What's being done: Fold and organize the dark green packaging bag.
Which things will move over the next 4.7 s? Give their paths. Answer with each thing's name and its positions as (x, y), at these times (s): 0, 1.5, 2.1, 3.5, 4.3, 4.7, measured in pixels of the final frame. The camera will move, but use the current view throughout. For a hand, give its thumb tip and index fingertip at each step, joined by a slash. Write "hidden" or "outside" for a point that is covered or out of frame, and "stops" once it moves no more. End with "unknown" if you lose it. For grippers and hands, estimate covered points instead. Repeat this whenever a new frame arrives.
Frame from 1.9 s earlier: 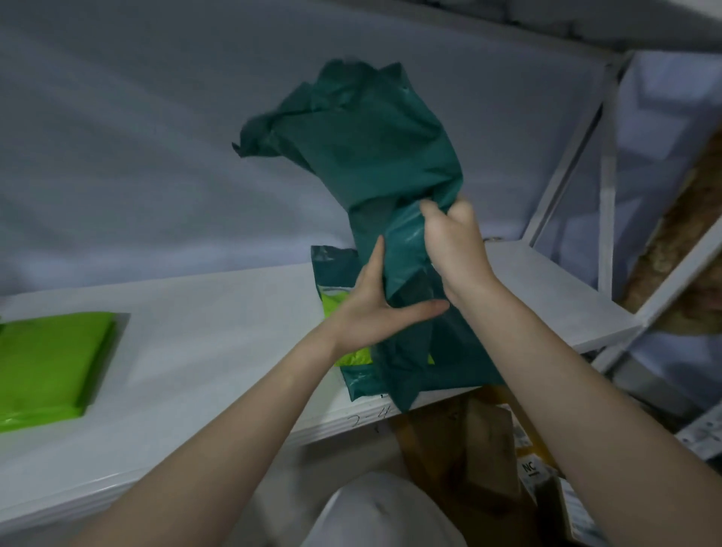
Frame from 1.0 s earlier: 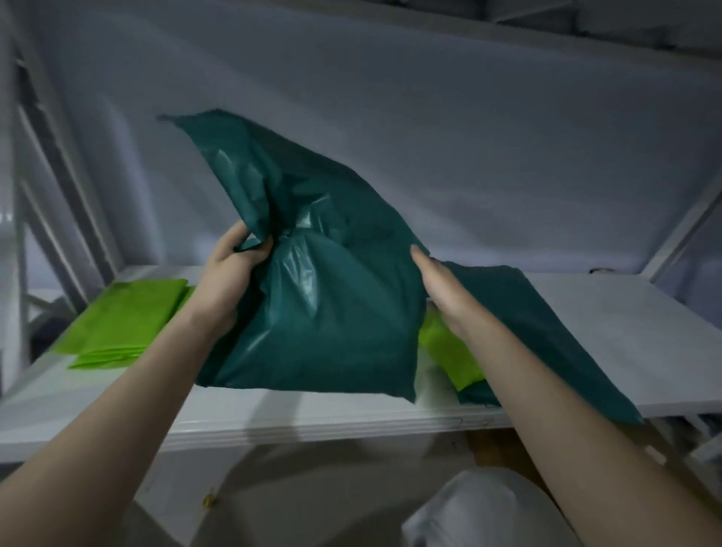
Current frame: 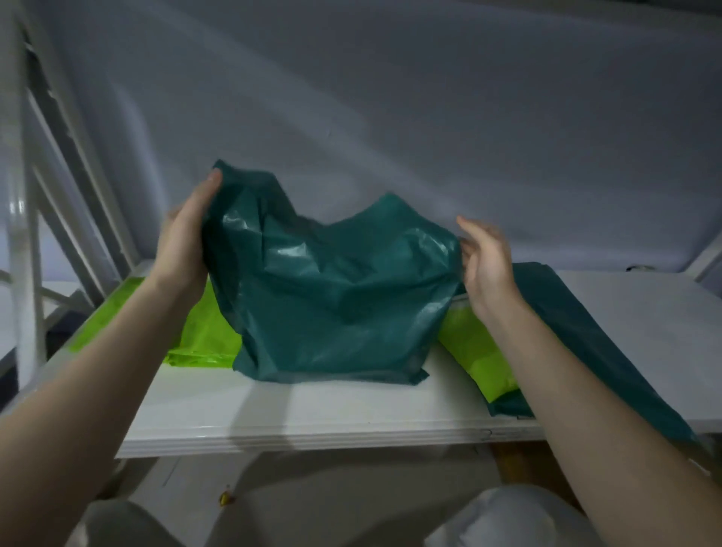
dark green packaging bag: (333, 288) (347, 253) (349, 266) (343, 306) (343, 319) (344, 314)
left hand: (227, 178)/(252, 188) (148, 111)/(200, 144) (247, 215)/(239, 205) (258, 321)/(246, 346) (263, 320)/(249, 323) (322, 316)/(323, 302)
right hand: (450, 221)/(461, 229) (517, 143)/(500, 167) (478, 228)/(473, 228) (428, 340)/(431, 357) (445, 339)/(452, 353) (374, 319)/(378, 306)

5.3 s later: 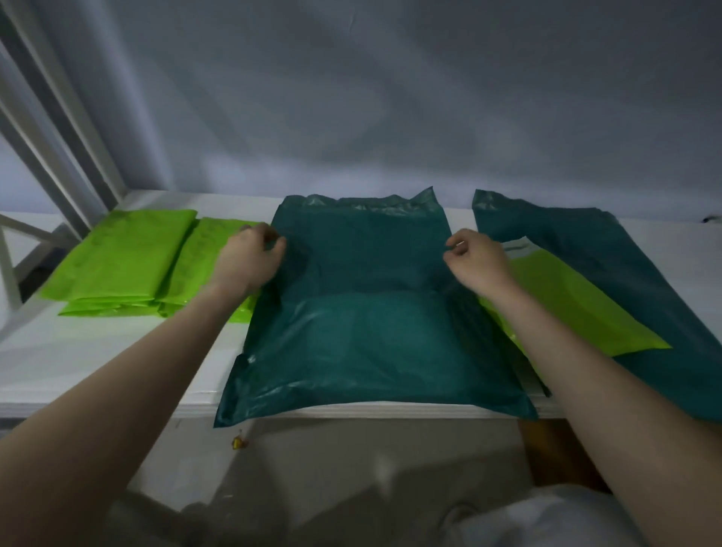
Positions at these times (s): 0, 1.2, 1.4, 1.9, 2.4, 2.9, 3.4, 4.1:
dark green packaging bag: (367, 302) (370, 295) (375, 296) (375, 276) (379, 253) (376, 296) (381, 299) (377, 304)
left hand: (282, 238)/(275, 237) (275, 227)/(282, 228) (279, 206)/(288, 218) (288, 203)/(288, 213) (268, 193)/(284, 194) (287, 250)/(289, 244) (265, 258)/(268, 260) (274, 274)/(243, 252)
right hand: (447, 250)/(445, 243) (457, 234)/(463, 230) (467, 229)/(468, 229) (469, 226)/(471, 222) (496, 233)/(492, 225) (481, 259)/(480, 257) (494, 292)/(501, 299) (493, 295)/(501, 284)

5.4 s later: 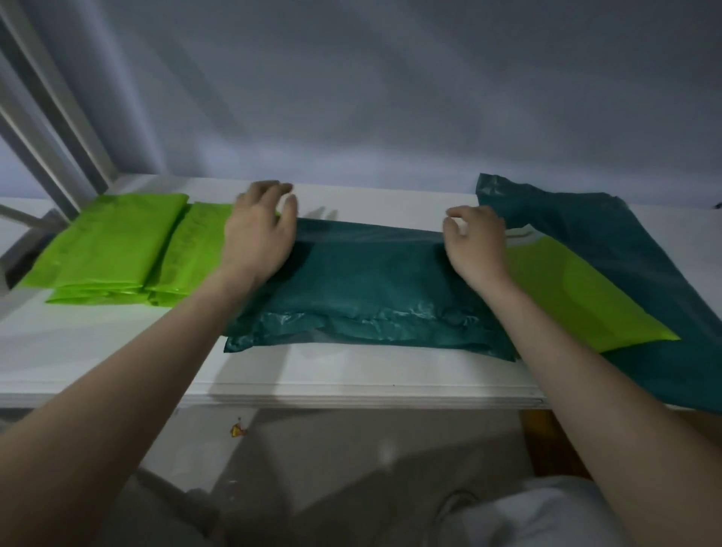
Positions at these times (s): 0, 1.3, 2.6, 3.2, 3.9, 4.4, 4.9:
dark green packaging bag: (370, 284) (380, 276) (376, 288) (381, 283) (381, 281) (385, 283) (378, 285)
left hand: (288, 195)/(286, 184) (284, 318)/(288, 274) (279, 371)/(281, 341) (312, 356)/(301, 334) (376, 360)/(359, 334) (435, 371)/(430, 325) (469, 374)/(467, 327)
right hand: (450, 218)/(449, 210) (316, 336)/(319, 303) (314, 359)/(315, 319) (363, 368)/(350, 326) (420, 369)/(399, 334) (451, 371)/(422, 334) (494, 370)/(472, 363)

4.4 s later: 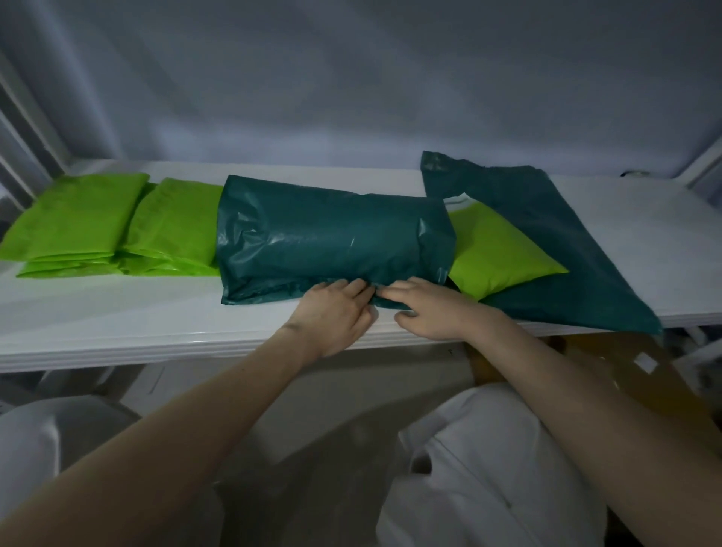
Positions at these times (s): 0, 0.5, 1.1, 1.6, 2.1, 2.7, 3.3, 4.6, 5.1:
dark green packaging bag: (336, 240) (326, 242) (343, 248) (339, 250) (333, 230) (209, 173) (168, 136) (145, 150) (145, 150)
left hand: (378, 304)/(377, 274) (409, 310)/(408, 275) (274, 203)/(257, 206) (255, 226)/(253, 236) (232, 191)/(236, 194) (107, 150)/(87, 89) (85, 123)/(50, 72) (179, 126)/(167, 84) (288, 119)/(274, 71)
right hand: (395, 310)/(372, 284) (429, 306)/(414, 305) (448, 253)/(451, 262) (428, 267)/(425, 260) (420, 234)/(406, 239) (238, 180)/(287, 127) (184, 126)/(203, 90) (212, 137)/(221, 91) (350, 130)/(368, 79)

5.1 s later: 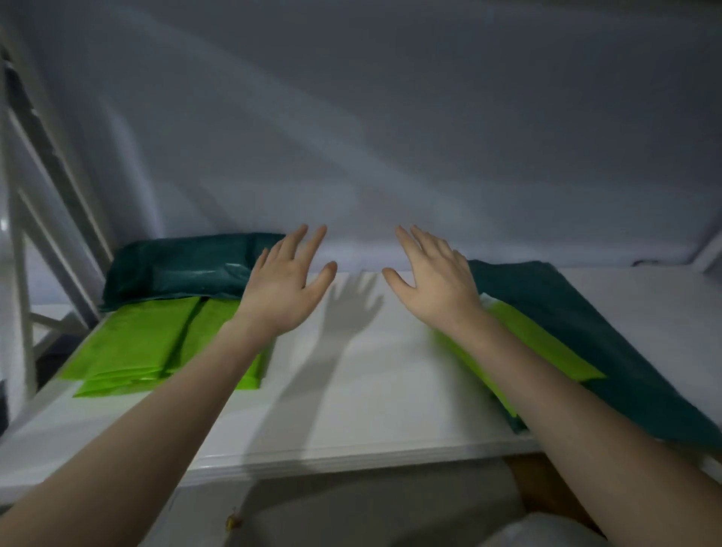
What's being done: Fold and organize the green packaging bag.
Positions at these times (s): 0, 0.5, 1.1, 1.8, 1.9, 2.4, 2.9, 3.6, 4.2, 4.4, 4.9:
lime green packaging bag: (530, 347) (530, 347) (489, 340) (385, 293) (372, 299) (363, 314) (375, 364) (375, 360) (372, 373) stops
left hand: (336, 260)/(323, 222) (448, 325)/(431, 293) (490, 344)/(480, 332) (363, 295)/(369, 291) (350, 300)/(355, 296) (340, 312)/(338, 310) (335, 334)/(322, 321) (363, 374)/(351, 390) (363, 361)/(352, 339) (355, 328)/(358, 318) (360, 350)/(353, 324)
right hand: (387, 264)/(400, 222) (527, 315)/(547, 280) (528, 352)/(551, 322) (421, 298)/(425, 301) (408, 301)/(407, 303) (390, 322)/(392, 308) (400, 353)/(417, 332) (366, 378)/(374, 359) (377, 366)/(389, 342) (377, 336)/(376, 321) (368, 351)/(369, 324)

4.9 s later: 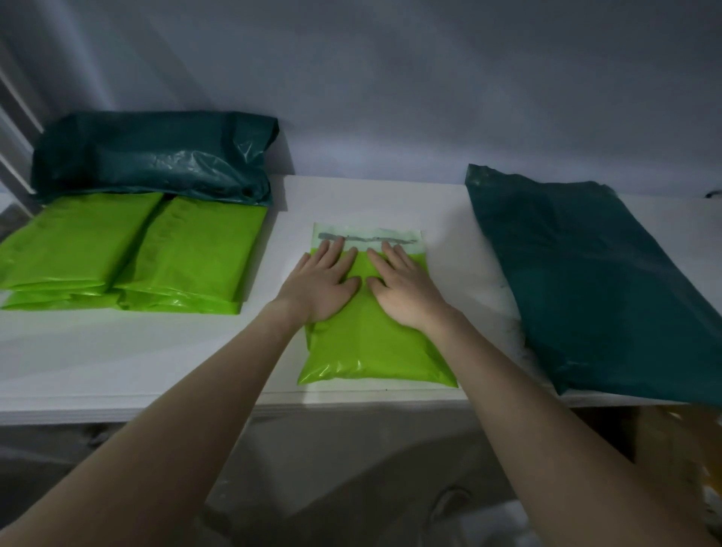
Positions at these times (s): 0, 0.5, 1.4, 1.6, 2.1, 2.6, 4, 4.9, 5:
lime green packaging bag: (369, 305) (371, 303) (368, 302) (372, 288) (375, 263) (375, 269) (375, 301) stops
left hand: (358, 274)/(351, 242) (358, 272)/(327, 233) (319, 279)/(317, 268) (329, 268)/(326, 265) (311, 245)/(326, 249) (325, 237)/(335, 251) (330, 270)/(336, 262) (331, 290)/(326, 271) (332, 295)/(320, 271)
right hand: (368, 275)/(372, 243) (390, 268)/(395, 239) (406, 289)/(432, 267) (415, 283)/(419, 279) (435, 251)/(418, 258) (450, 222)/(418, 255) (416, 279)/(416, 267) (415, 297)/(417, 282) (416, 299)/(421, 291)

